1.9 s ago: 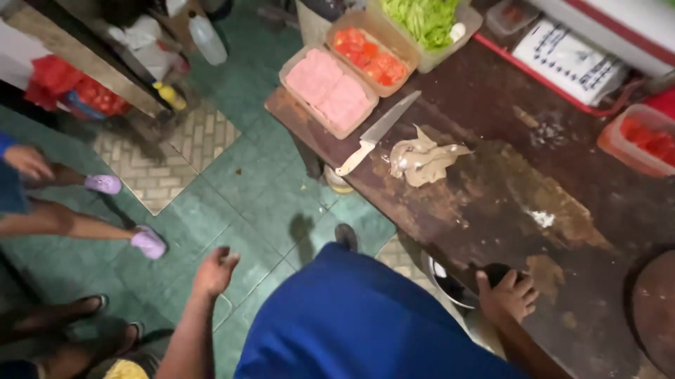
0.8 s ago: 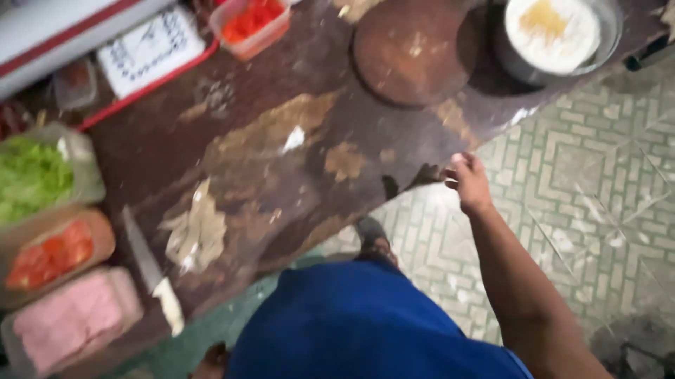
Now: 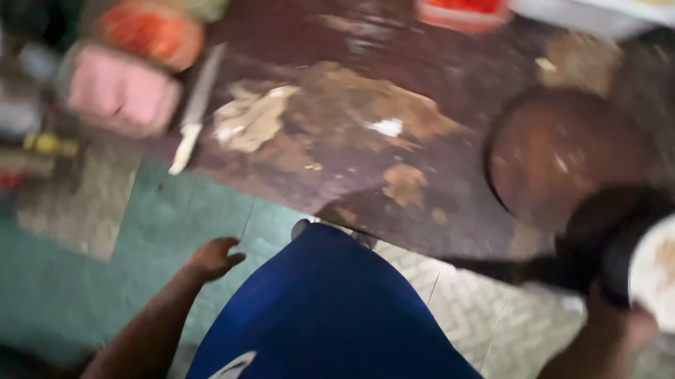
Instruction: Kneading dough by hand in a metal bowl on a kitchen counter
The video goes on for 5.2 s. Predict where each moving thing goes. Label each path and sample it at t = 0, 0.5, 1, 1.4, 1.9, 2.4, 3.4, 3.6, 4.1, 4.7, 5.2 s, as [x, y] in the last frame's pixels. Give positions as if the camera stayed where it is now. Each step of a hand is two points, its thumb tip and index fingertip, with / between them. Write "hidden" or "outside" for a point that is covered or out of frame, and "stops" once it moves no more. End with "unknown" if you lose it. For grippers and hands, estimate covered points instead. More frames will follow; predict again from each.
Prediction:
metal bowl with handles holding flour mixture: [649, 272] [468, 191] [288, 110] [12, 7] outside outside outside outside outside outside outside
left hand: [245, 253]/[238, 240] [231, 271]/[230, 259] [96, 243]/[102, 236] [38, 275]/[39, 276] outside outside outside outside outside outside outside

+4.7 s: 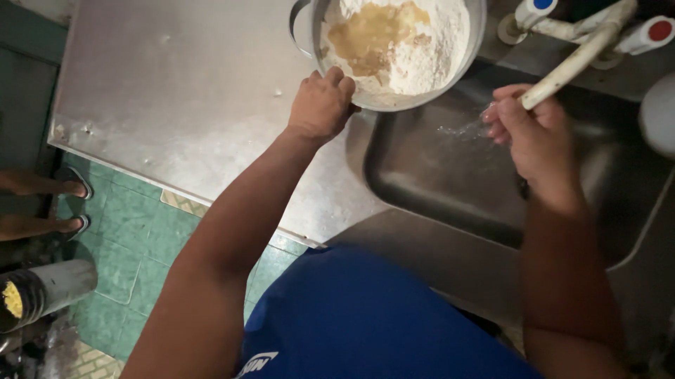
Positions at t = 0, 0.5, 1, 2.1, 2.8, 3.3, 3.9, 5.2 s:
metal bowl with handles holding flour mixture: [399, 40] [404, 36] [434, 41] [443, 39] stops
white curved faucet spout: [578, 58] [546, 0] outside outside stops
left hand: [357, 107]/[345, 92] [356, 97]/[350, 92] [389, 101]/[376, 92] [388, 101]/[377, 88] [389, 107]/[378, 85] [383, 100]/[377, 87] [387, 103]/[379, 85] [382, 98]/[377, 87]
right hand: [506, 102]/[502, 96] [513, 17]/[496, 35] outside/[500, 8] outside/[546, 13] [543, 6]/[538, 12] [541, 9]/[538, 8] [543, 4]/[542, 11] [544, 3]/[543, 9]

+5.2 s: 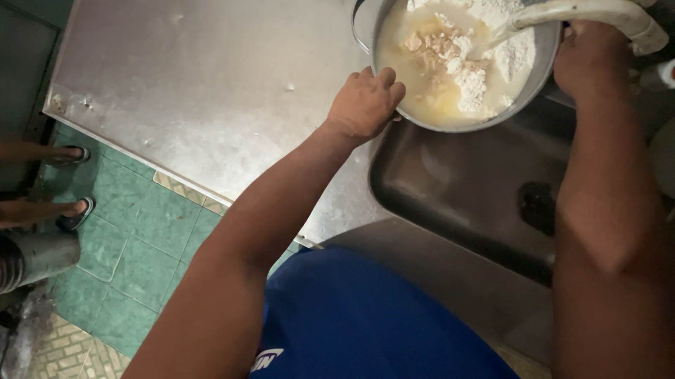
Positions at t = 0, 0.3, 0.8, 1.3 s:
metal bowl with handles holding flour mixture: [466, 53] [465, 52] [459, 55] [448, 52]
left hand: [394, 106]/[390, 95] [401, 117]/[391, 94] [394, 118]/[384, 98] [378, 113]/[371, 104]
right hand: [567, 29]/[565, 35] [560, 35]/[564, 23] [551, 30]/[576, 11] [556, 46]/[557, 21]

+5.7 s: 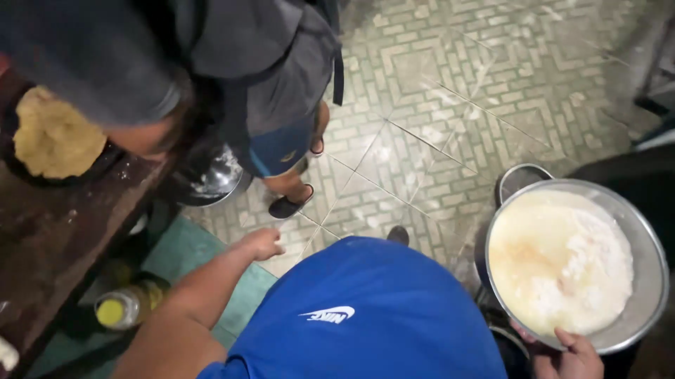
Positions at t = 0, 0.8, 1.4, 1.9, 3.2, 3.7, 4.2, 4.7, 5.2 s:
metal bowl with handles holding flour mixture: [575, 265] outside outside outside outside outside outside outside outside
left hand: [285, 251]/[279, 242] [373, 196]/[360, 202] [389, 150]/[382, 161] [360, 85]/[350, 102] outside outside outside outside outside
right hand: [560, 319]/[562, 318] outside outside outside outside outside outside outside outside

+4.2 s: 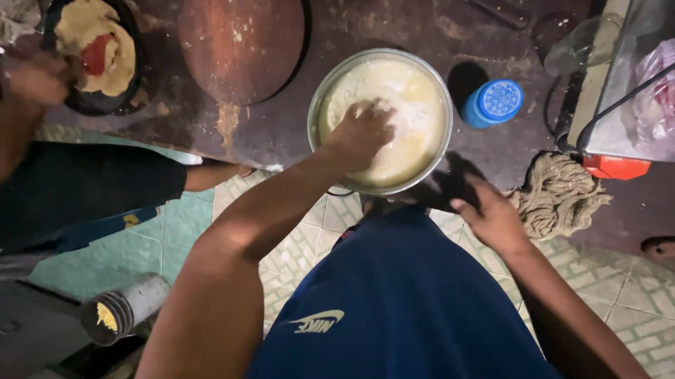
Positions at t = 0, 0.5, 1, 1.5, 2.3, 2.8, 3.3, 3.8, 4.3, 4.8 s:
beige ropey cleaning rag: [559, 197] [559, 197] [559, 197] [559, 197] [559, 197] [568, 193] [592, 198] [604, 204] stops
left hand: [374, 149]/[387, 130] [380, 132]/[383, 126] [387, 132]/[388, 125] [397, 138]/[407, 121] [406, 117]/[415, 104] [369, 149]/[389, 125] [375, 148]/[394, 119] [373, 129]/[380, 122] [371, 129]/[380, 123] [390, 133]/[391, 129]
right hand: [453, 202]/[465, 172] [444, 142]/[456, 112] [429, 163]/[440, 158] [428, 159]/[443, 149] [427, 160]/[449, 141] [506, 202]/[522, 160] [557, 216]/[559, 186] [553, 224]/[571, 198] [554, 225]/[570, 195] [561, 223]/[571, 196]

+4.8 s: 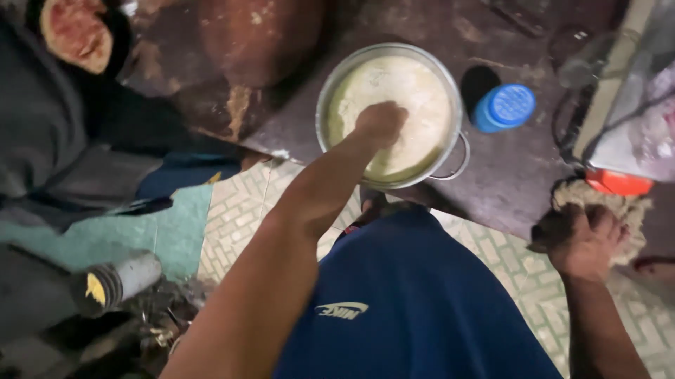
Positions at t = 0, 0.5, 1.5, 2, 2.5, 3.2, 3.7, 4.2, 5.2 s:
beige ropey cleaning rag: [601, 216] [573, 201] [568, 200] [586, 195] [594, 200] [601, 216] stops
left hand: [395, 131]/[397, 128] [387, 136]/[387, 124] [368, 135]/[377, 123] [376, 129]/[385, 120] [380, 119]/[382, 127] [397, 132]/[413, 113] [393, 132]/[407, 122] [390, 132]/[404, 117] [384, 120]/[388, 103]
right hand: [555, 236]/[568, 210] [535, 242]/[570, 195] [565, 199]/[581, 182] [558, 220]/[576, 199] [554, 222]/[577, 203] [541, 242]/[570, 207] stops

